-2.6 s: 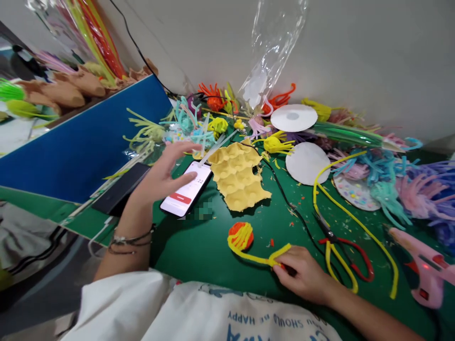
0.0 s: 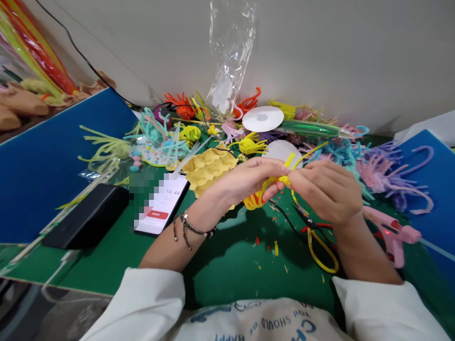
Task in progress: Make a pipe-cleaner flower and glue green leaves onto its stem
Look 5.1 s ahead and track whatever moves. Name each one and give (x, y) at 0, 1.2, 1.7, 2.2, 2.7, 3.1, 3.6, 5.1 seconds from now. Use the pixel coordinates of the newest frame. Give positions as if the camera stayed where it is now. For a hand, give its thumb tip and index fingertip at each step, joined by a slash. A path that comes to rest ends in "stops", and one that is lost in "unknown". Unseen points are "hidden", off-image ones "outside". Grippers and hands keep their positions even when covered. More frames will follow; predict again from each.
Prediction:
yellow and orange pipe-cleaner flower with yellow stem: (256, 199) (268, 188) (288, 166) (261, 193) (283, 160) (291, 161) (288, 169) (289, 162)
left hand: (303, 169)/(278, 187) (295, 164)/(292, 182) (294, 171)/(282, 166) (299, 155)/(282, 178) (294, 164)/(298, 152) (290, 161)/(290, 164) (297, 175)/(281, 175) (291, 165)/(292, 163)
right hand: (290, 184)/(281, 185) (296, 161)/(287, 162) (291, 166)/(282, 167) (293, 172)/(283, 171) (301, 161)/(293, 166) (294, 165)/(288, 165) (293, 169)/(287, 168) (291, 168)/(286, 169)

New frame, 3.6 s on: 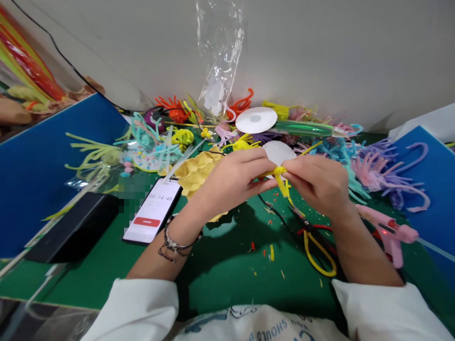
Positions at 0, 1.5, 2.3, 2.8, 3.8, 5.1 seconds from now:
yellow and orange pipe-cleaner flower with yellow stem: (277, 172) (279, 166) (271, 173) (251, 191) (223, 173) (244, 208)
left hand: (286, 179)/(271, 179) (279, 168)/(281, 166) (287, 181)/(256, 186) (286, 169)/(268, 189) (287, 165)/(281, 164) (286, 172)/(269, 192)

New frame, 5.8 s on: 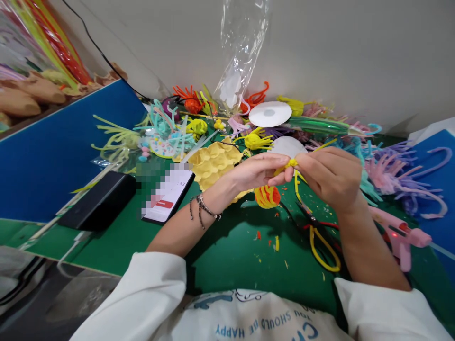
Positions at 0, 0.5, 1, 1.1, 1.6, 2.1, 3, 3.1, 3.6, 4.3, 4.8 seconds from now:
yellow and orange pipe-cleaner flower with yellow stem: (267, 195) (276, 182) (270, 190) (276, 186) (272, 199) (286, 201) (280, 199) (289, 193) (305, 181) (274, 197) (272, 195)
left hand: (292, 161)/(283, 179) (272, 169)/(278, 173) (81, 225)/(83, 216) (81, 228)/(83, 213) (113, 208)/(112, 192) (328, 164)/(320, 157) (328, 161)/(328, 167) (330, 163)/(332, 182) (330, 164)/(328, 156) (321, 174)/(316, 179) (319, 176)/(309, 183)
right hand: (295, 165)/(286, 164) (306, 157)/(303, 153) (311, 155)/(306, 150) (310, 156)/(304, 150) (318, 157)/(311, 153) (327, 165)/(330, 177) (335, 165)/(337, 181) (338, 168)/(336, 180) (339, 170)/(341, 186) (323, 178)/(319, 181) (314, 182)/(314, 189)

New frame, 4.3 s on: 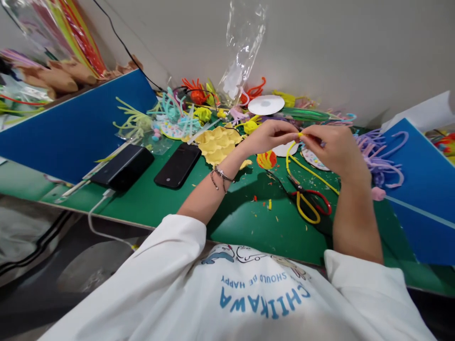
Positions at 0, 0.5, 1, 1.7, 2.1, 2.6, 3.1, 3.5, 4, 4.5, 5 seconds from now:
yellow and orange pipe-cleaner flower with yellow stem: (267, 158) (266, 157) (269, 162) (274, 158) (269, 127) (264, 127) (259, 123) (272, 136) (288, 132) (280, 126) (277, 126)
left hand: (301, 136)/(299, 144) (300, 138)/(294, 148) (291, 132)/(290, 143) (278, 159)/(278, 150) (276, 135)/(269, 120) (274, 130)/(270, 122) (265, 134)/(260, 118) (278, 150)/(269, 133) (291, 138)/(295, 131) (287, 132)/(290, 130) (283, 127)/(284, 127)
right hand: (302, 138)/(301, 144) (296, 142)/(298, 151) (294, 135)/(291, 144) (314, 119)/(313, 136) (302, 124)/(296, 117) (316, 126)/(314, 103) (300, 132)/(292, 133) (324, 116)/(320, 127) (351, 105)/(340, 115) (334, 103)/(318, 108) (322, 120)/(311, 119)

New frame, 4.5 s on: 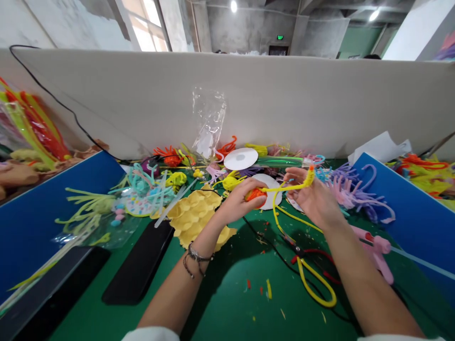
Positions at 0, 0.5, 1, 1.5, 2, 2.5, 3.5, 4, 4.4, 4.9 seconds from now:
yellow and orange pipe-cleaner flower with yellow stem: (257, 194) (253, 195) (241, 183) (230, 177) (218, 172) (218, 177) (218, 176) (243, 188) (267, 200) (262, 195)
left hand: (266, 197)/(268, 192) (261, 192)/(262, 189) (249, 185)/(246, 176) (238, 181)/(236, 175) (228, 175)/(223, 169) (232, 181)/(224, 174) (229, 180)/(224, 171) (250, 184)/(248, 183) (273, 201)/(271, 191) (272, 196)/(266, 189)
right hand: (304, 173)/(289, 172) (297, 192)/(286, 190) (288, 192)/(278, 203) (278, 192)/(274, 209) (277, 197)/(267, 199) (275, 195)/(272, 205) (265, 208)/(266, 213) (287, 185)/(278, 179) (284, 183)/(282, 170) (269, 206)/(264, 190)

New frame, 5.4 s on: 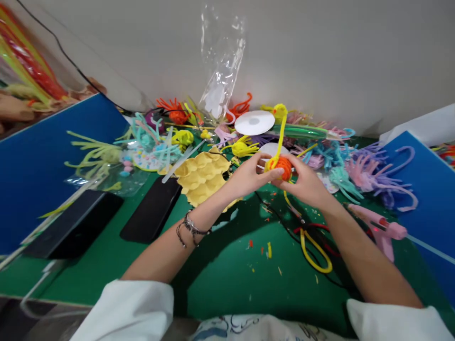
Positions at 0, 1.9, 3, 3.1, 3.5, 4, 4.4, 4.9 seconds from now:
yellow and orange pipe-cleaner flower with yellow stem: (279, 168) (268, 183) (264, 200) stops
left hand: (279, 172)/(273, 161) (265, 197)/(265, 178) (266, 211)/(266, 194) (266, 212)/(266, 195) (271, 214)/(265, 197) stops
right hand: (271, 180)/(272, 161) (243, 162)/(243, 159) (278, 199)/(279, 202) (277, 201)/(279, 204) (278, 203)/(279, 209) (277, 200)/(273, 201) (279, 202)/(278, 203) (275, 202)/(276, 206)

